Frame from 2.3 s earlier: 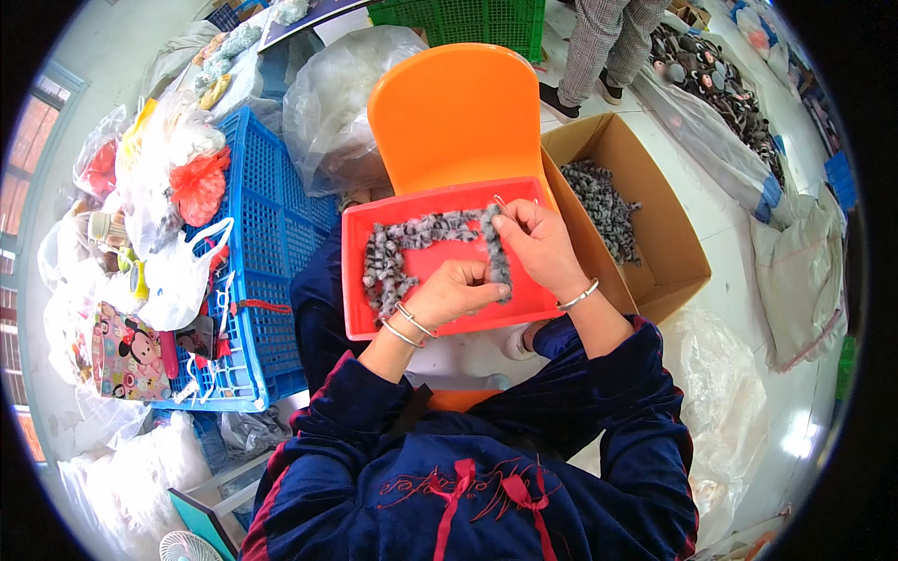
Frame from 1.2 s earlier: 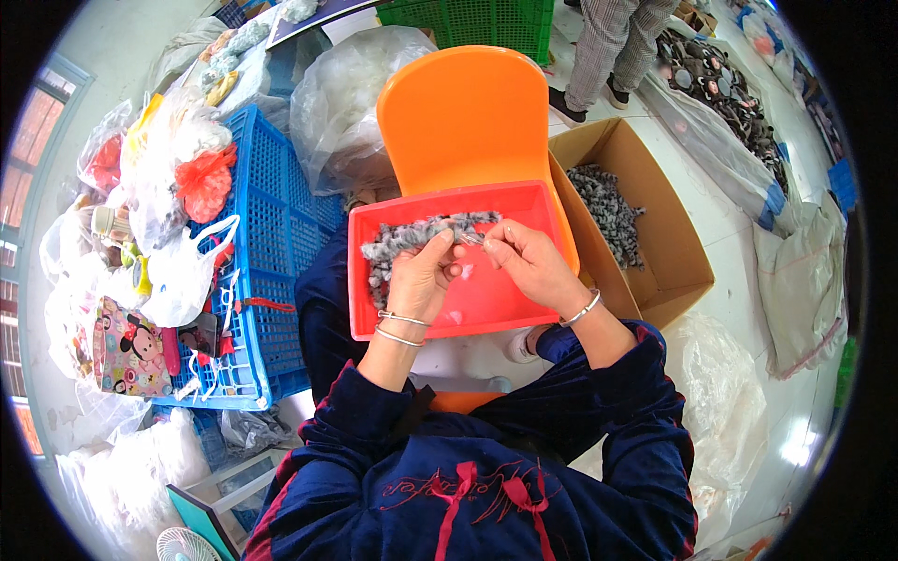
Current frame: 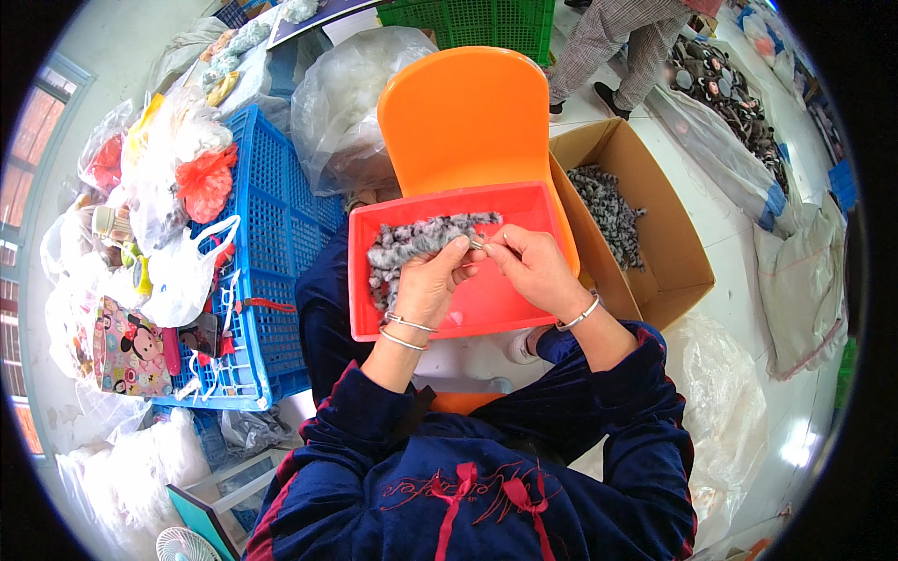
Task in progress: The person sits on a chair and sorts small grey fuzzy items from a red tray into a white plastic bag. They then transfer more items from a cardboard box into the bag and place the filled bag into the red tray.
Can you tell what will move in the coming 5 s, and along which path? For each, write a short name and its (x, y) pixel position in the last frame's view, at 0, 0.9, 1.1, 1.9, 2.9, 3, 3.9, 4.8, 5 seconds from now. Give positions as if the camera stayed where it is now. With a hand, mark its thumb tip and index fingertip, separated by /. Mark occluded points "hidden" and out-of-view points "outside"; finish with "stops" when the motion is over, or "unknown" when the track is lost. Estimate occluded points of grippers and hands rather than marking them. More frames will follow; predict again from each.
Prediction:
grey striped fuzzy strip: (417, 251) (438, 255) (431, 245) (423, 255) (429, 263) (424, 252) (425, 249) (452, 269) (452, 250)
thin metal needle tool: (483, 247) (503, 241) (493, 250) (502, 248) (487, 268) (483, 261) (501, 253) (505, 251) (522, 236)
left hand: (460, 239)/(471, 237) (479, 253)/(487, 252) (469, 244)/(479, 256) (464, 255)/(468, 240) (468, 273)/(472, 268) (464, 266)/(468, 262) (468, 253)/(471, 251) (487, 253)/(489, 253) (472, 241)/(490, 241)
right hand: (493, 249)/(497, 257) (490, 248)/(495, 260) (488, 255)/(491, 259) (503, 253)/(511, 253) (489, 268)/(493, 270) (490, 262)/(491, 266) (510, 255)/(510, 262) (497, 254)/(507, 257) (511, 231)/(509, 255)

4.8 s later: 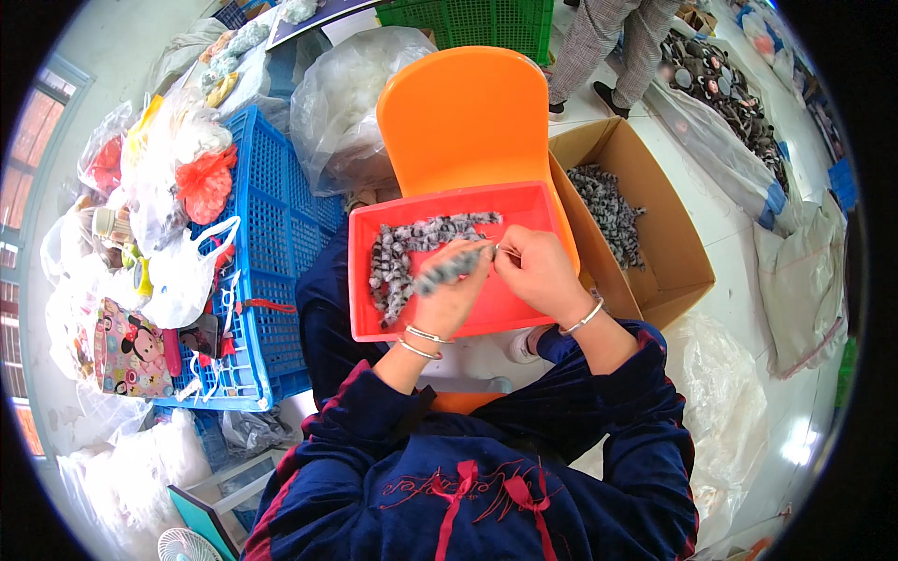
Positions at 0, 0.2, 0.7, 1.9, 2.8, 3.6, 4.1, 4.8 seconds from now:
grey striped fuzzy strip: (452, 269) (452, 250) (454, 250) hidden hidden hidden hidden hidden
grey striped fuzzy strip: hidden hidden hidden (398, 249) (470, 269) (515, 252) (446, 256) (428, 258)
thin metal needle tool: (505, 251) (522, 236) (518, 239) hidden (504, 241) (532, 210) (511, 225) (499, 231)
left hand: (487, 253)/(489, 253) (472, 241)/(490, 241) (468, 238)/(495, 233) (410, 236)/(405, 221) (478, 267)/(480, 270) (498, 295)/(494, 277) (473, 268)/(483, 254) (468, 250)/(477, 244)
right hand: (497, 254)/(507, 257) (510, 230)/(509, 254) (501, 235)/(492, 271) (596, 186)/(592, 209) (487, 254)/(483, 248) (515, 214)/(530, 229) (502, 231)/(495, 254) (505, 242)/(512, 246)

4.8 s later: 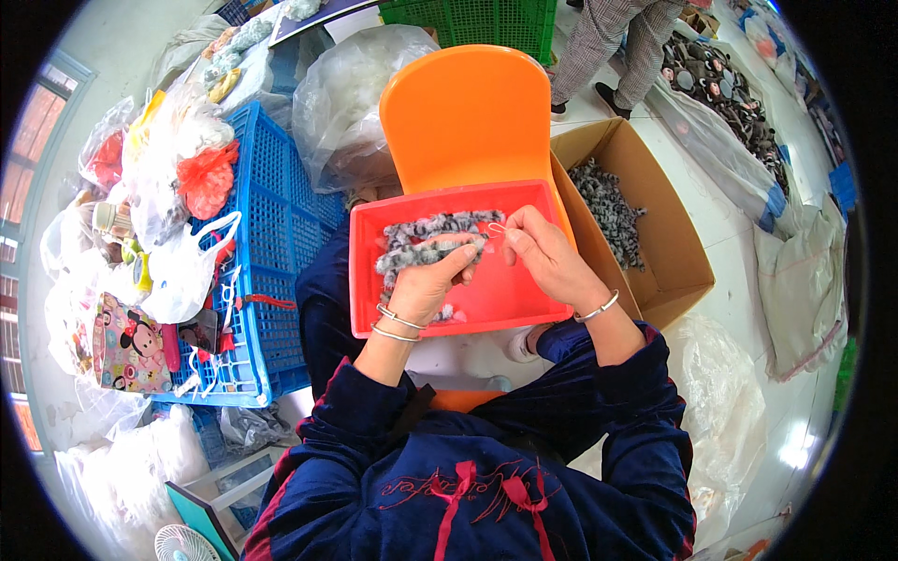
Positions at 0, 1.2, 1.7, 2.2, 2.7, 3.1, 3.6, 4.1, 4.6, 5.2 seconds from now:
grey striped fuzzy strip: (428, 255) (436, 265) (408, 255) (404, 218) (398, 231) (406, 242) (422, 242) (444, 246) (446, 258) (453, 245)
thin metal needle tool: (500, 229) (496, 259) (499, 248) (501, 242) (494, 248) (491, 255) (498, 251) (503, 254) (510, 247) hidden
left hand: (468, 247)/(477, 241) (479, 264)/(480, 257) (458, 247)/(460, 246) (432, 239)/(439, 247) (431, 235)/(436, 248) (447, 243)/(452, 242) (462, 245)/(466, 240) (482, 253)/(487, 252) (484, 242)/(494, 237) (476, 234)/(501, 227)
right hand: (505, 239)/(512, 244) (496, 266)/(499, 262) (514, 245)/(520, 248) (515, 249)/(521, 251) (513, 256)/(525, 257) (509, 266)/(517, 266) (507, 257)/(510, 262) (503, 261)/(509, 265) (499, 243)/(506, 256) (508, 237)/(503, 268)

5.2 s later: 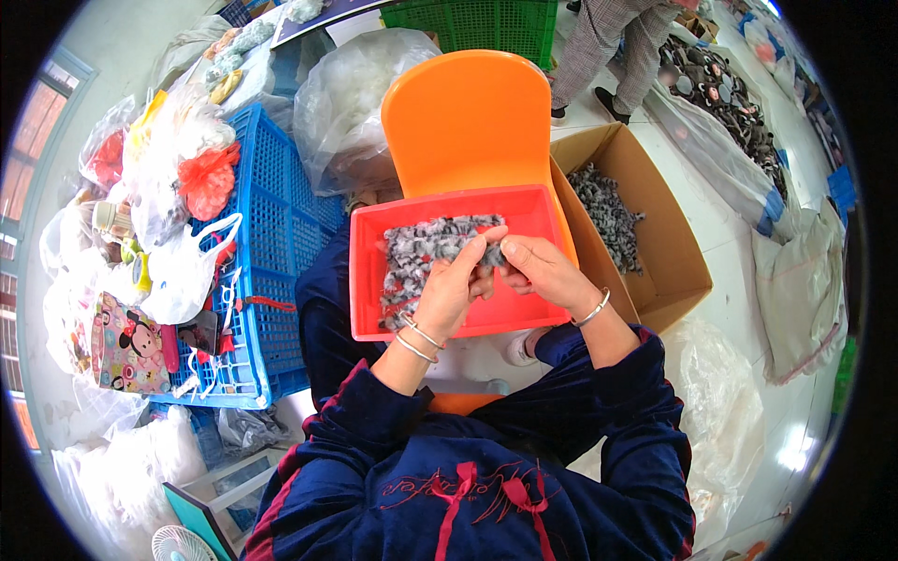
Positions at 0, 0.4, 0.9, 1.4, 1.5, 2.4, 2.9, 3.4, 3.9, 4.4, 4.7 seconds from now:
thin metal needle tool: hidden hidden hidden hidden hidden (382, 306) (400, 250) (457, 258) (482, 234) (483, 256) (454, 238)
left hand: (477, 239)/(502, 232) (486, 237)/(509, 233) (488, 238)/(512, 233) (382, 224)/(392, 220) (393, 250)/(391, 246) (384, 274)/(383, 272) (398, 251)/(399, 257) (451, 251)/(452, 259) (434, 250)/(434, 254) (474, 251)/(479, 254) (450, 230)/(459, 238)
right hand: (509, 242)/(503, 272) (510, 240)/(509, 272) (500, 247)/(502, 269) (628, 192)/(639, 223) (588, 206)/(603, 229) (517, 264)/(530, 261) (528, 266)/(540, 264) (480, 263)/(469, 269) (499, 246)/(496, 250) (492, 259)/(493, 274) (504, 250)/(502, 264)

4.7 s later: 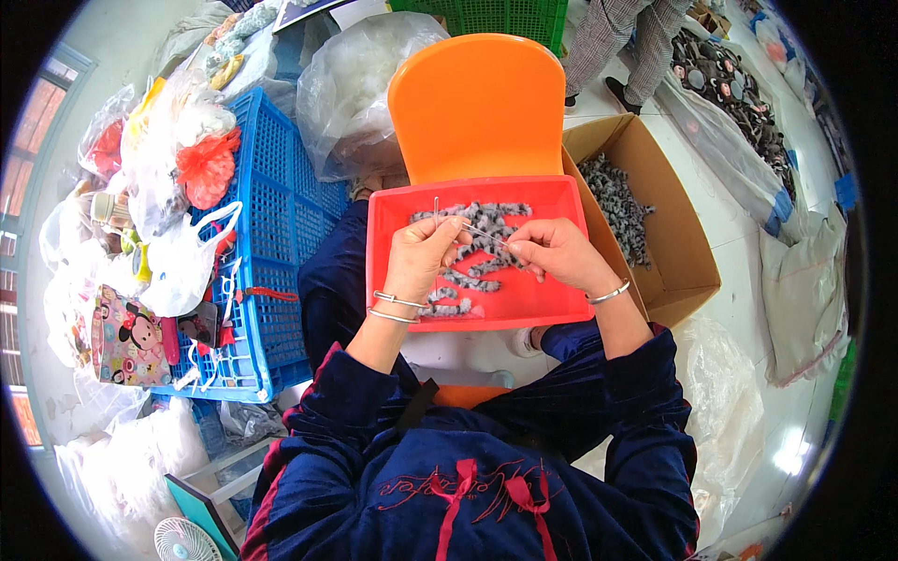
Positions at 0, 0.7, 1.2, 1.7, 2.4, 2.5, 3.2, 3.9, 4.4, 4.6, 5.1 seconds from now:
grey striped fuzzy strip: (469, 280) (469, 280) (469, 280) (469, 280) (488, 259) (488, 255) (460, 220) (435, 231) (437, 242) (439, 245) (452, 253)
thin metal needle tool: (463, 229) (487, 234) (468, 219) (493, 206) (554, 193) (527, 213) (510, 243) (508, 236) (504, 249) (505, 250) (507, 260)
left hand: (458, 220)/(468, 229) (468, 228)/(482, 228) (445, 213)/(456, 209) (470, 207)/(482, 204) (481, 262)/(473, 267) (476, 257)/(474, 259) (484, 243)/(490, 234) (480, 246)/(486, 244) (481, 254)/(484, 238) (481, 258)/(481, 247) (492, 268)/(494, 260)
right hand: (515, 242)/(511, 257) (525, 233)/(525, 253) (524, 223)/(522, 242) (549, 197)/(532, 195) (548, 204)/(537, 218) (524, 227)/(514, 232) (506, 258)/(500, 254) (525, 242)/(528, 242) (521, 258)/(523, 257) (520, 258)/(524, 256) (515, 271)/(518, 268)

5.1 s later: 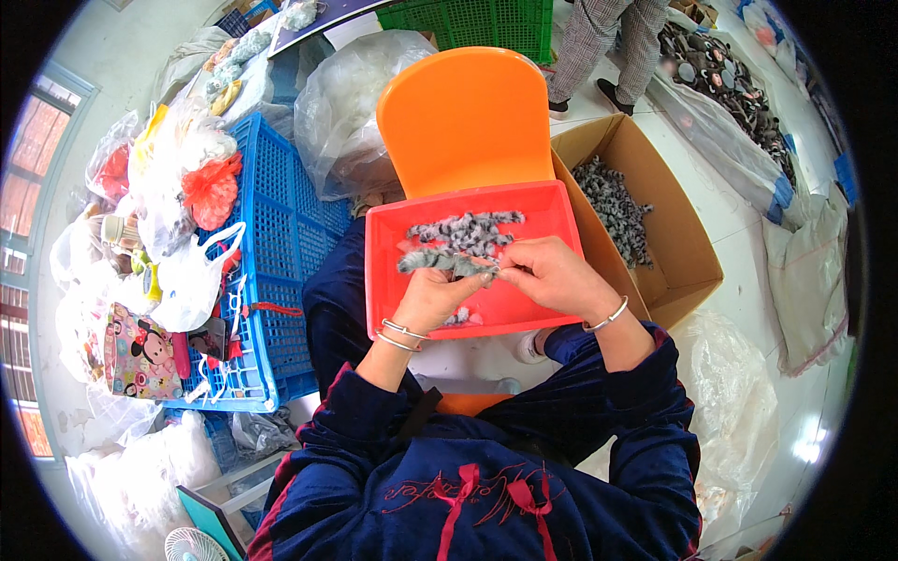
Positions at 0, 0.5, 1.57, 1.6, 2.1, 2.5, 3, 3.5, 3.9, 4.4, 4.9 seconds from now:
grey striped fuzzy strip: (445, 262) (415, 242) (436, 244) (436, 242) (437, 239) (458, 268) (449, 253) (453, 252) (455, 244) hidden hidden
thin metal needle tool: (498, 266) (489, 255) (505, 250) (505, 250) (509, 250) (506, 249) hidden hidden hidden (488, 264) (528, 194)
left hand: (485, 275)/(487, 268) (465, 258)/(467, 259) (475, 252)/(475, 255) (477, 253)/(476, 255) (483, 251)/(483, 250) (498, 256)/(493, 252) (479, 238)/(495, 237) (490, 237)/(503, 235) (493, 234)/(506, 238) (460, 218)/(492, 210) (490, 254)/(491, 247)
right hand: (505, 276)/(509, 274) (507, 260)/(512, 263) (511, 259)/(511, 262) (511, 259)/(511, 262) (508, 258)/(508, 264) (505, 254)/(511, 256) (514, 229)/(504, 264) (516, 224)/(499, 249) (513, 228)/(509, 251) (596, 206)/(589, 213) (541, 212)/(533, 220)

